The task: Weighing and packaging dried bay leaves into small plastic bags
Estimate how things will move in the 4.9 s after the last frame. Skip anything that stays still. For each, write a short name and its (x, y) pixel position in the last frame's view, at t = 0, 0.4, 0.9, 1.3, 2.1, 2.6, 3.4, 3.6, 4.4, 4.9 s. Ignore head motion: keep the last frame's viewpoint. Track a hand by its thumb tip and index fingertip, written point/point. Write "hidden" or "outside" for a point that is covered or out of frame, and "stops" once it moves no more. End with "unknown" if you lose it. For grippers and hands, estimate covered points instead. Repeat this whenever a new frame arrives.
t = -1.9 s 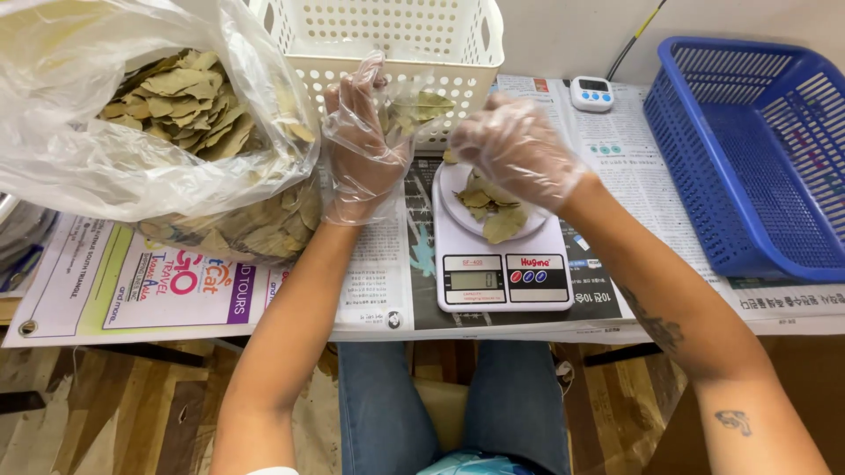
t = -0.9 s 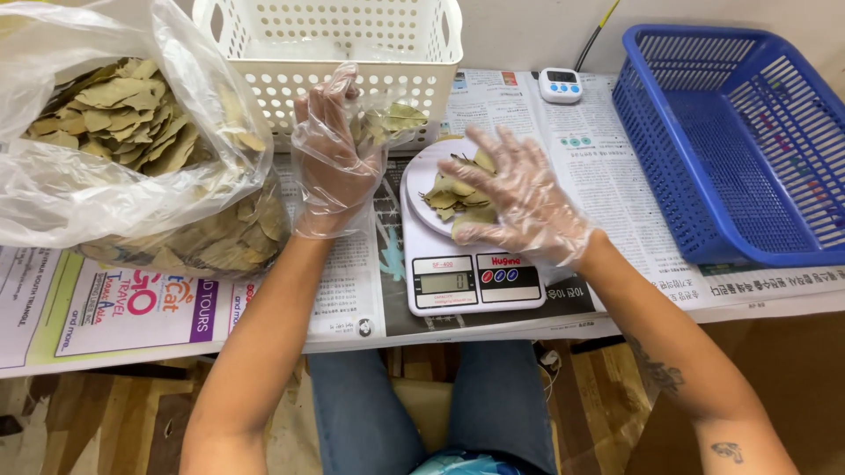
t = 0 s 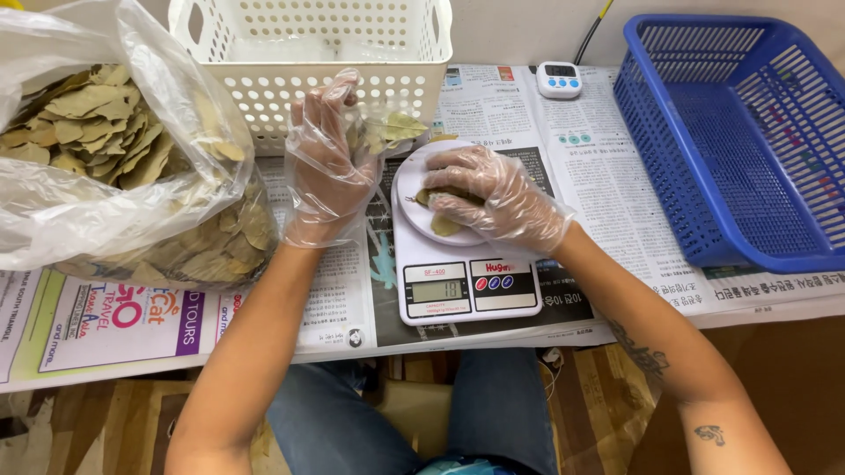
small clear bag of bay leaves: (389, 131) (393, 134) (392, 138) (400, 140) (394, 143) (381, 151) (422, 130) (433, 141) (449, 144) (451, 164)
pile of dried bay leaves: (448, 206) (452, 197) (452, 197) (456, 190) (451, 216) stops
small bunch of dried bay leaves: hidden hidden hidden hidden (451, 116) (409, 127) (466, 103) (472, 102) (491, 87) (453, 124)
left hand: (378, 131)/(344, 99) (379, 130)/(357, 87) (388, 136)/(362, 90) (386, 143)/(354, 108) (403, 166)/(324, 114) (404, 161)/(336, 128) (415, 155)/(363, 77) (419, 169)/(416, 134) (397, 134)/(390, 133) (435, 185)/(434, 155)
right hand: (432, 195)/(419, 178) (472, 199)/(451, 153) (455, 192)/(451, 155) (461, 185)/(465, 162) (468, 111)/(483, 79) (397, 142)/(396, 129) (450, 120)/(435, 72) (456, 128)/(441, 97) (491, 105)/(468, 113) (448, 154)/(427, 132)

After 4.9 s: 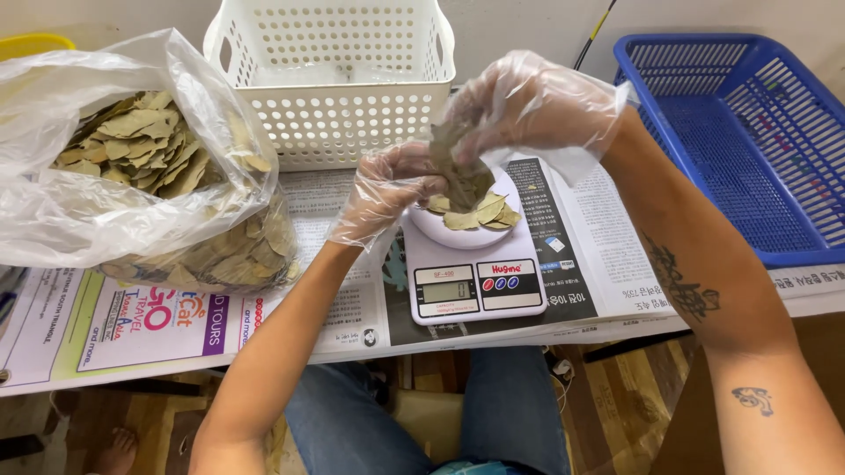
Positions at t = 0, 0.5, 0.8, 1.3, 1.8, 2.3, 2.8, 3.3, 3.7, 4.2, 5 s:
small clear bag of bay leaves: (458, 169) (435, 162) (433, 165) (443, 171) (442, 176) (444, 168) (440, 172) (441, 175) (439, 175) (401, 145) (398, 144)
pile of dried bay leaves: (474, 211) (474, 211) (474, 211) (474, 211) (474, 211) (474, 211) (474, 211) (474, 211) (474, 211) (474, 211) (452, 196)
small bunch of dried bay leaves: (459, 132) (450, 112) (451, 118) (456, 119) (454, 134) (458, 121) (454, 139) (454, 135) (452, 131) (529, 63) hidden
left hand: (444, 189)/(442, 162) (451, 186)/(453, 160) (440, 176)/(440, 165) (446, 182)/(440, 138) (451, 189)/(437, 138) (448, 182)/(446, 156) (445, 178)/(450, 147) (435, 171)/(432, 165) (432, 165)/(437, 143) (388, 139)/(388, 116) (383, 135)/(382, 116)
right hand: (455, 158)/(436, 140) (442, 132)/(422, 133) (420, 157)/(419, 144) (443, 156)/(437, 132) (441, 168)/(435, 149) (445, 152)/(428, 127) (458, 138)/(455, 142) (464, 118)/(447, 114) (458, 112)/(457, 107) (553, 58)/(570, 67) (440, 255)/(419, 188)

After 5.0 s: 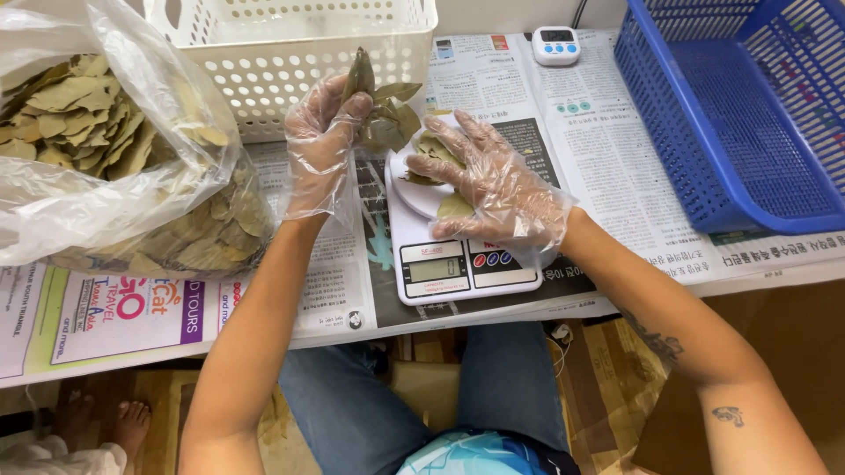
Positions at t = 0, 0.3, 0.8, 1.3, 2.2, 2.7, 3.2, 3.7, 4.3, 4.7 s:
small clear bag of bay leaves: (384, 110) (381, 108) (373, 102) (384, 102) (453, 75) (450, 77) (451, 74) (516, 89) outside (707, 4)
pile of dried bay leaves: (442, 169) (436, 169) (437, 158) (466, 157) stops
left hand: (365, 99)/(365, 77) (363, 99)/(363, 77) (352, 92)/(348, 73) (364, 97)/(360, 78) (459, 102)/(448, 86) (436, 89)/(429, 76) (430, 88)/(420, 77) (490, 99)/(496, 83) outside outside
right hand: (433, 233)/(408, 160) (425, 190)/(416, 164) (427, 161)/(418, 130) (475, 91)/(479, 79) (459, 92)/(476, 78) (478, 84)/(480, 79) (488, 80)/(489, 66) (545, 100)/(548, 88) outside (736, 11)/(733, 8)

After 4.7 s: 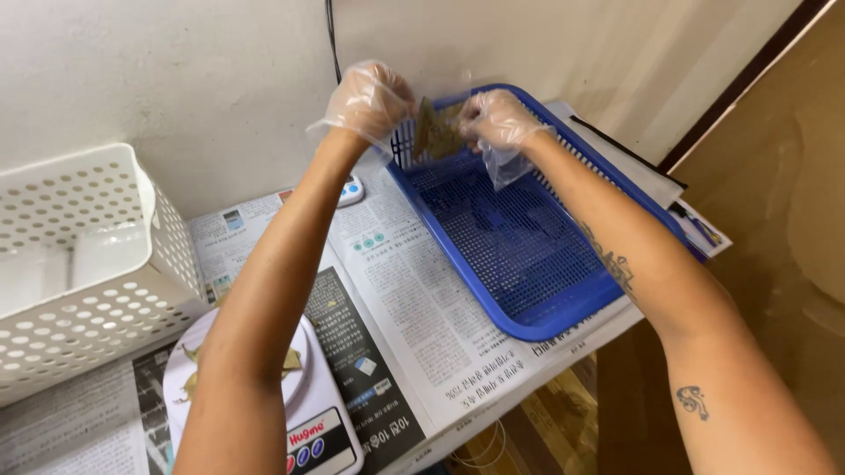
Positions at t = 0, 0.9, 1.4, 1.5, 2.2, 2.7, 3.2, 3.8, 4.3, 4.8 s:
small clear bag of bay leaves: (437, 129) (418, 139) (422, 135) (423, 134) (415, 139) stops
pile of dried bay leaves: (238, 363) (238, 363) (238, 363) (238, 363) (238, 363) (238, 363) (227, 355) (220, 370) stops
left hand: (411, 108)/(416, 109) (393, 113)/(391, 114) (396, 104)/(397, 111) (395, 102)/(396, 111) (382, 135)/(385, 130) (190, 366)/(158, 324) (208, 383)/(200, 331) (163, 420)/(160, 365) (6, 172)/(15, 172) outside/(6, 197)
right hand: (461, 130)/(457, 128) (428, 172)/(430, 161) (429, 163)/(429, 157) (430, 158)/(429, 153) (431, 193)/(424, 168) (312, 353)/(295, 321) (212, 395)/(173, 349) (171, 415)/(154, 369) (101, 233)/(84, 218) (71, 227)/(46, 210)

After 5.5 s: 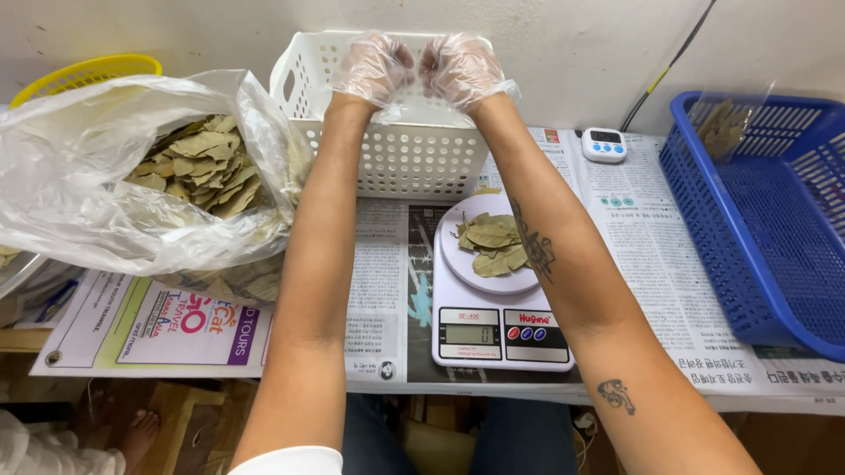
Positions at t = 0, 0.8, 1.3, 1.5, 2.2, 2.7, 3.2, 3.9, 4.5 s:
empty small clear plastic bag: (416, 73) (437, 35) (511, 148) (505, 159) (499, 147) (500, 147) (490, 153) (507, 153) (529, 155)
left hand: (412, 72)/(423, 61) (406, 28)/(413, 17) (508, 155)/(494, 117) (491, 154)/(486, 152) (436, 145)/(448, 125) (466, 148)/(462, 138) (463, 143)/(454, 127) (450, 142)/(482, 131) (421, 139)/(489, 127)
right hand: (442, 88)/(428, 73) (457, 32)/(457, 3) (542, 115)/(539, 122) (533, 143)/(528, 149) (544, 146)/(558, 185) (530, 151)/(545, 182) (515, 155)/(528, 161) (522, 157)/(530, 141) (483, 207)/(555, 117)

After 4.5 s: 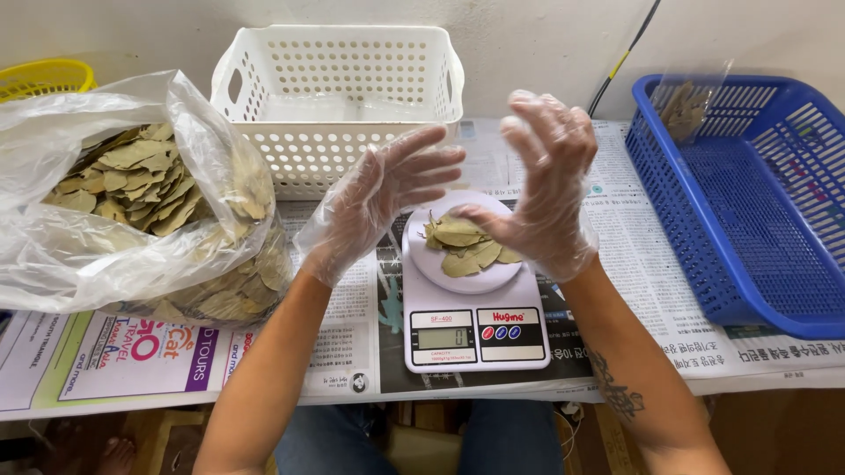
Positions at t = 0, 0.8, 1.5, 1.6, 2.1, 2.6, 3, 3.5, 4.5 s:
empty small clear plastic bag: (486, 158) (478, 148) (438, 153) (440, 158) (443, 168) (449, 169) (449, 156) (440, 160) (442, 164)
left hand: (371, 150)/(445, 131) (432, 198)/(406, 107) (418, 153)/(395, 180) (414, 154)/(395, 184) (434, 170)/(404, 195) (436, 169)/(411, 175) (432, 158)/(410, 142) (418, 155)/(409, 140) (469, 237)/(456, 141)
right hand: (445, 214)/(508, 118) (441, 209)/(537, 97) (444, 201)/(470, 164) (444, 199)/(455, 172) (450, 186)/(462, 167) (466, 173)/(475, 165) (503, 162)/(490, 148) (514, 157)/(459, 160) (576, 143)/(462, 127)

